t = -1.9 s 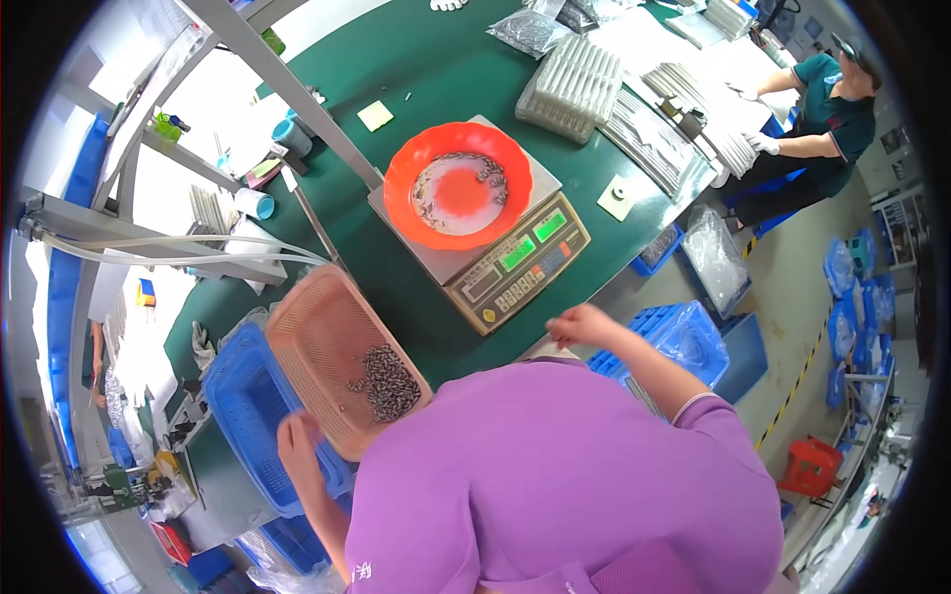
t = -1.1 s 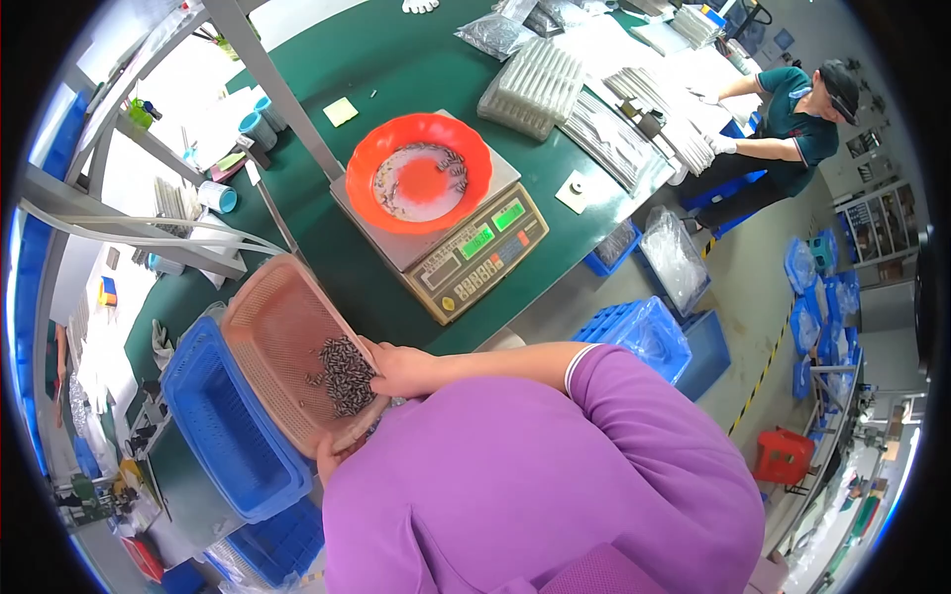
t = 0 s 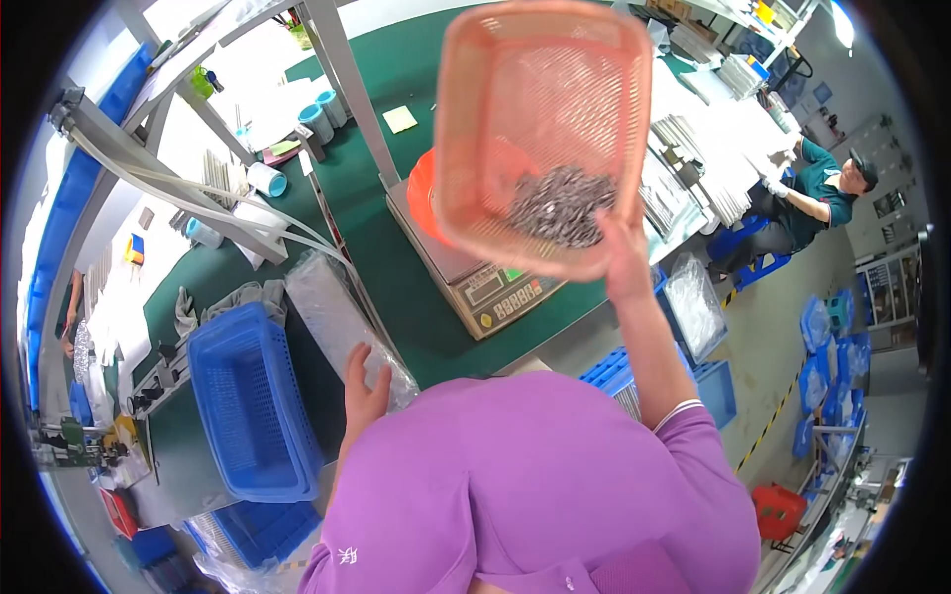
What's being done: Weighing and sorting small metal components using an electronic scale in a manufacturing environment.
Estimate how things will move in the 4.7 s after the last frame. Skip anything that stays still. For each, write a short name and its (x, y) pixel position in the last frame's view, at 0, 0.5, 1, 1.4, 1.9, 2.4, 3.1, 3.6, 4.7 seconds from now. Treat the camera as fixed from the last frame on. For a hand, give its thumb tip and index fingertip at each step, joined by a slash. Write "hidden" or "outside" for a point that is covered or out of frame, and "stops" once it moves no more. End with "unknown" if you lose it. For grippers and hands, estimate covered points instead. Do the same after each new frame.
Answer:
pink plastic mesh basket: (542, 137) (564, 105) (539, 91) (526, 84) (521, 82) (517, 80) stops
pile of small metal components: (563, 206) (559, 177) (538, 168) (528, 166) (526, 160) (524, 159) (522, 159) (513, 160) (477, 195)
left hand: (385, 370)/(366, 348) (387, 392)/(365, 371) (388, 357)/(369, 340) (381, 351)/(367, 334) stops
right hand: (597, 216)/(616, 177) (611, 159)/(642, 127) (585, 152)/(627, 106) (574, 151)/(617, 102) (565, 144)/(610, 95) stops

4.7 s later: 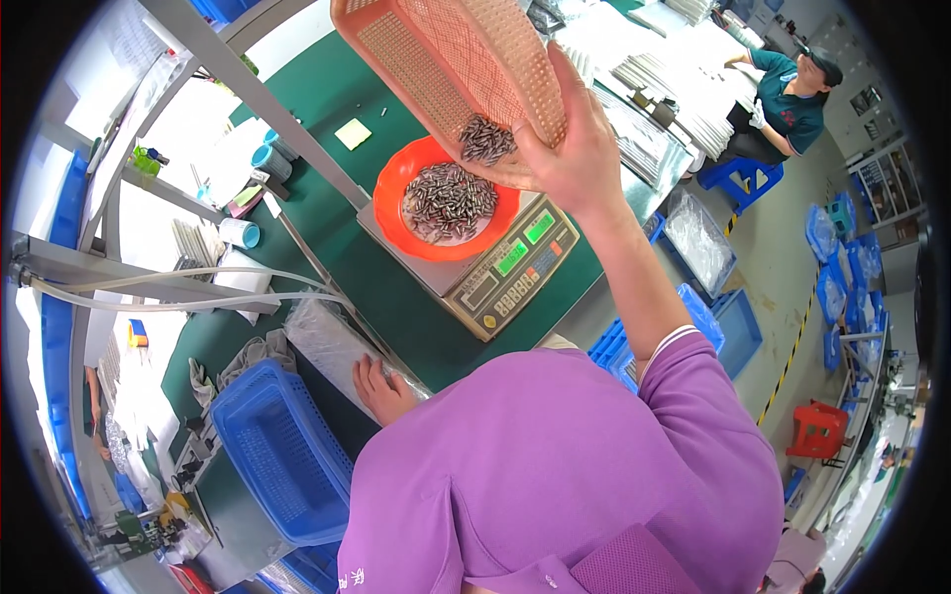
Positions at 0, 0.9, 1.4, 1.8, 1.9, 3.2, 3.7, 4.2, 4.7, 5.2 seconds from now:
pink plastic mesh basket: (449, 70) (444, 69) (441, 76) (444, 73) (445, 74) (435, 75) (424, 79) (418, 91) (431, 96) (498, 59)
right hand: (527, 124)/(560, 55) (523, 126)/(553, 51) (527, 125)/(550, 53) (521, 123)/(554, 46) (522, 123)/(554, 47) (519, 126)/(538, 50) (516, 131)/(526, 50) (524, 129)/(514, 53) (528, 123)/(514, 52) (594, 101)/(606, 42)

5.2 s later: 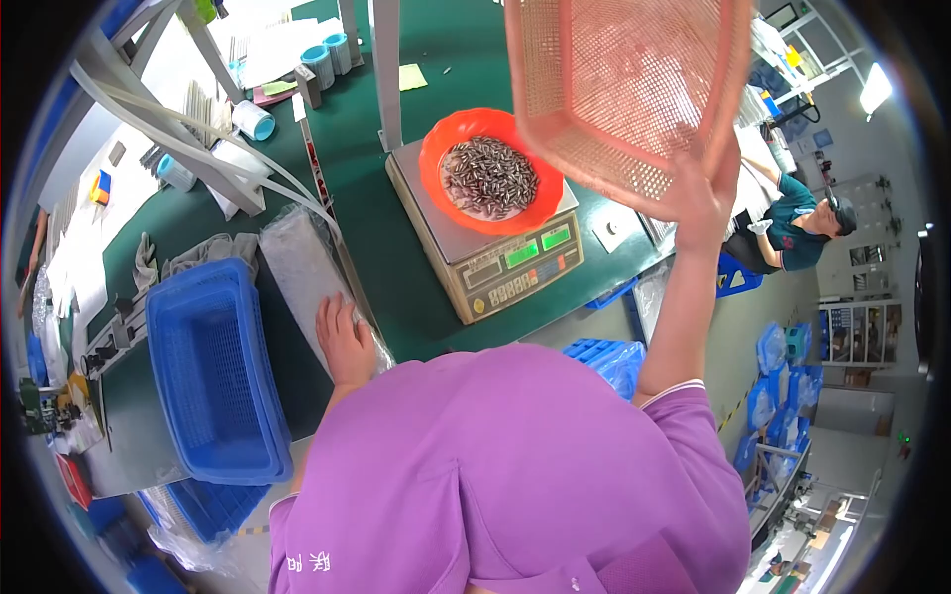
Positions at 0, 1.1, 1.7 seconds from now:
pink plastic mesh basket: (624, 82) (313, 335) (324, 322)
left hand: (361, 324)/(351, 305) (278, 419)/(278, 393) (307, 397)/(299, 379)
right hand: (686, 157)/(713, 119) (398, 366)/(375, 312) (414, 361)/(406, 342)

